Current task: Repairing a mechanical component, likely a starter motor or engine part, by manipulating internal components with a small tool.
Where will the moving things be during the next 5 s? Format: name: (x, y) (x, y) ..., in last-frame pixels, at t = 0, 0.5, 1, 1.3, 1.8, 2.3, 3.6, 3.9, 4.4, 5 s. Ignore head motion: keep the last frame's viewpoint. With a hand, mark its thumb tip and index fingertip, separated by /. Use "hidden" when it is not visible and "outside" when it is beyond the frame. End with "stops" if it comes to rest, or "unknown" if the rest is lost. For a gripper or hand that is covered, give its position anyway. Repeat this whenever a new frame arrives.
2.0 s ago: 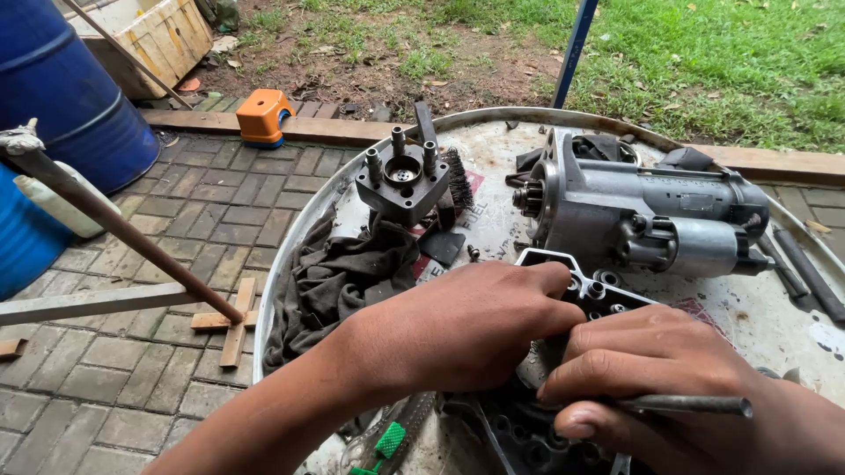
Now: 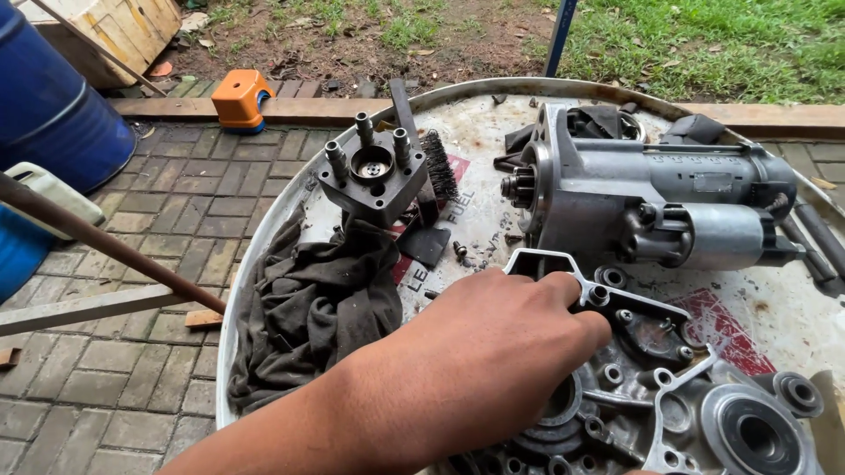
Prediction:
gray metal engine crankcase half: (621, 402) (620, 407) (622, 410) (621, 412) (620, 420) stops

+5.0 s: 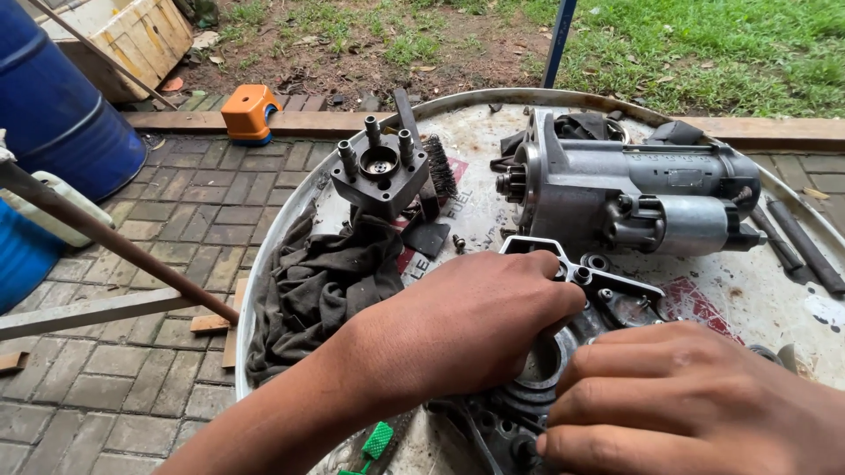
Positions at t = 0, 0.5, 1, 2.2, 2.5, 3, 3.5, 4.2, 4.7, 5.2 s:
thin metal rod tool: hidden hidden hidden hidden hidden hidden hidden (637, 444) (666, 459) (643, 452)
left hand: (520, 329)/(543, 327) (513, 328)/(540, 325) (518, 328)/(542, 326) (520, 321)/(539, 327) (519, 320)/(537, 330) (518, 325)/(538, 332) (520, 351)/(547, 340) (527, 353)/(549, 341) stops
right hand: (583, 466)/(539, 450) (572, 465)/(532, 455) (548, 463)/(531, 438) (533, 459)/(570, 450) (548, 466)/(564, 453) (555, 473)/(578, 462) (597, 461)/(535, 442) (550, 452)/(554, 437) (555, 457)/(560, 438) (550, 464)/(553, 439)

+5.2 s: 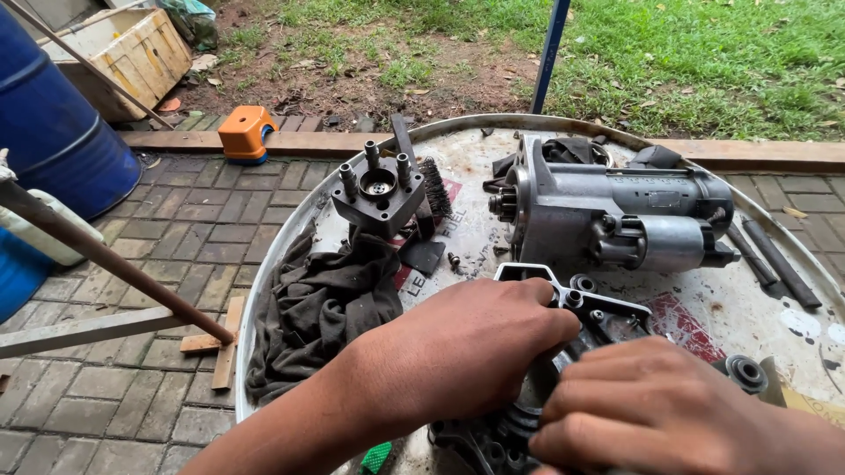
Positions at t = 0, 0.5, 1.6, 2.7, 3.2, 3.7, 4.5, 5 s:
thin metal rod tool: (626, 453) (607, 448) hidden hidden hidden hidden hidden (642, 428)
left hand: (520, 362)/(542, 353) (520, 365)/(542, 357) (506, 360)/(537, 352) (509, 349)/(539, 352) (510, 348)/(537, 352) (515, 348)/(539, 351) (517, 357)/(542, 351) (527, 357)/(542, 353)
right hand: (540, 466)/(544, 445) (515, 471)/(546, 439) (547, 467)/(538, 464) (531, 473)/(550, 467) outside/(550, 467) (576, 474)/(559, 469) (579, 474)/(557, 472) (542, 460)/(578, 449)

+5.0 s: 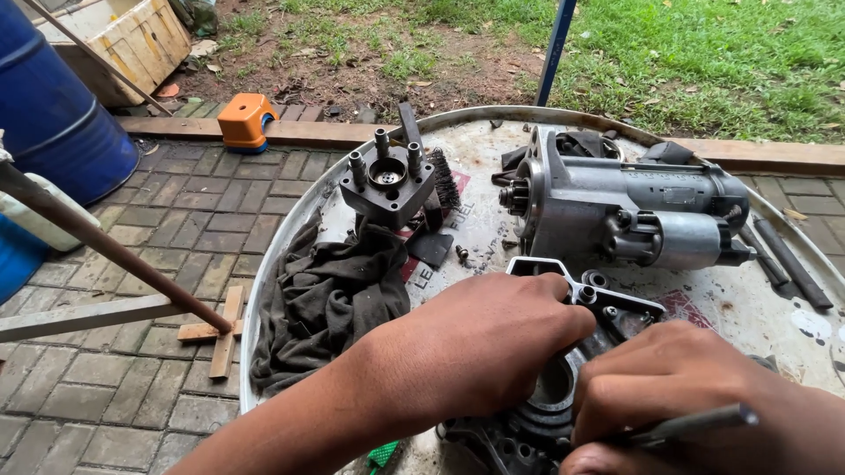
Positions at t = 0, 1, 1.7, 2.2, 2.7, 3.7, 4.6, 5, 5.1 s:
thin metal rod tool: (667, 430) (685, 468) hidden hidden hidden hidden (701, 460) hidden hidden
left hand: (540, 354)/(555, 351) (532, 355)/(551, 349) (528, 355)/(553, 349) (521, 355)/(550, 348) (531, 354)/(552, 351) (535, 351)/(554, 352) (531, 355)/(551, 352) (524, 357)/(551, 353) (523, 356)/(551, 354)
right hand: (563, 460)/(597, 449) (595, 462)/(664, 451) outside/(652, 474) (598, 467)/(659, 464) (606, 467)/(659, 463) (621, 467)/(669, 458) (563, 458)/(617, 453) (589, 467)/outside (574, 472)/outside

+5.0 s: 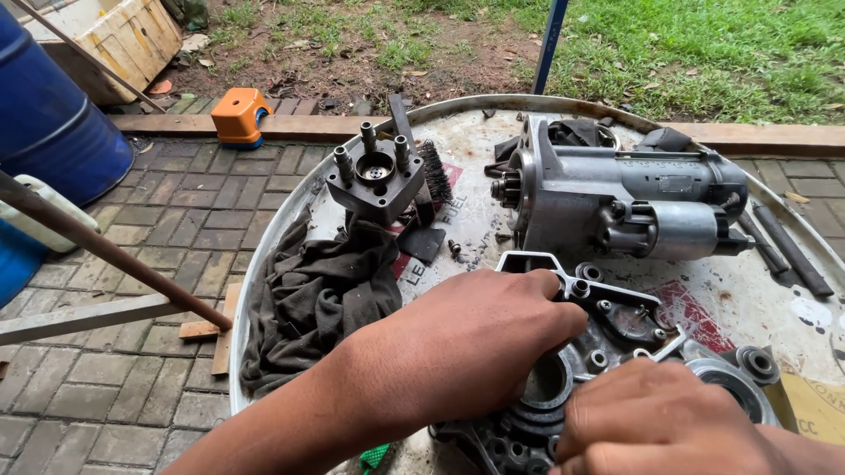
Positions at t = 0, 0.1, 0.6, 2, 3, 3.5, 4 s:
left hand: (516, 352)/(543, 347) (515, 351)/(543, 348) (524, 356)/(545, 349) (513, 354)/(545, 347) (514, 351)/(543, 349) (515, 425)/(531, 390) (513, 408)/(512, 401)
right hand: (576, 468)/outside (563, 473)/outside (562, 467)/(559, 460) (574, 472)/outside outside (600, 449)/(625, 464) (610, 462)/(658, 470)

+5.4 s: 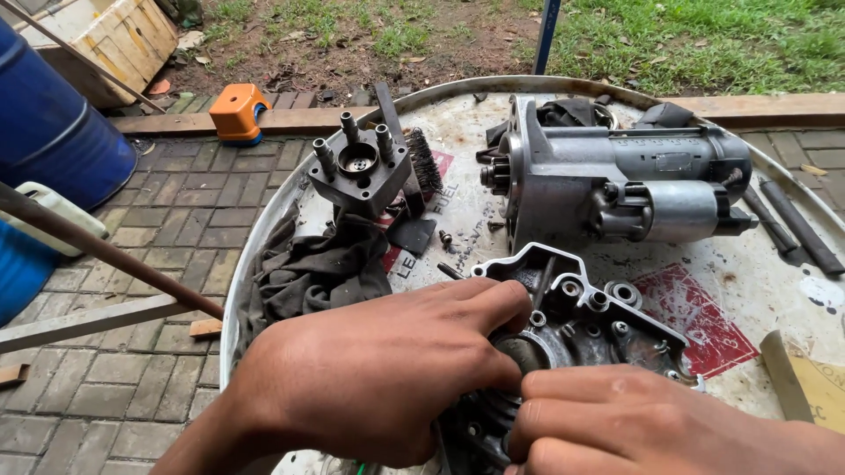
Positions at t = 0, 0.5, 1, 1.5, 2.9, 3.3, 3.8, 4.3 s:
gray metal engine crankcase half: (590, 392) (590, 395) (584, 402) (584, 403) (582, 409) stops
left hand: (426, 430)/(464, 412) (427, 432)/(466, 415) (426, 438)/(472, 410) (424, 447)/(475, 412) (426, 454)/(453, 406) (433, 457)/(447, 405) (436, 461)/(458, 416) (425, 458)/(474, 415)
right hand: (530, 474)/outside (532, 474)/outside (521, 474)/(575, 474) outside outside/(461, 454) outside/(465, 463) outside/(490, 474) outside/(489, 461)

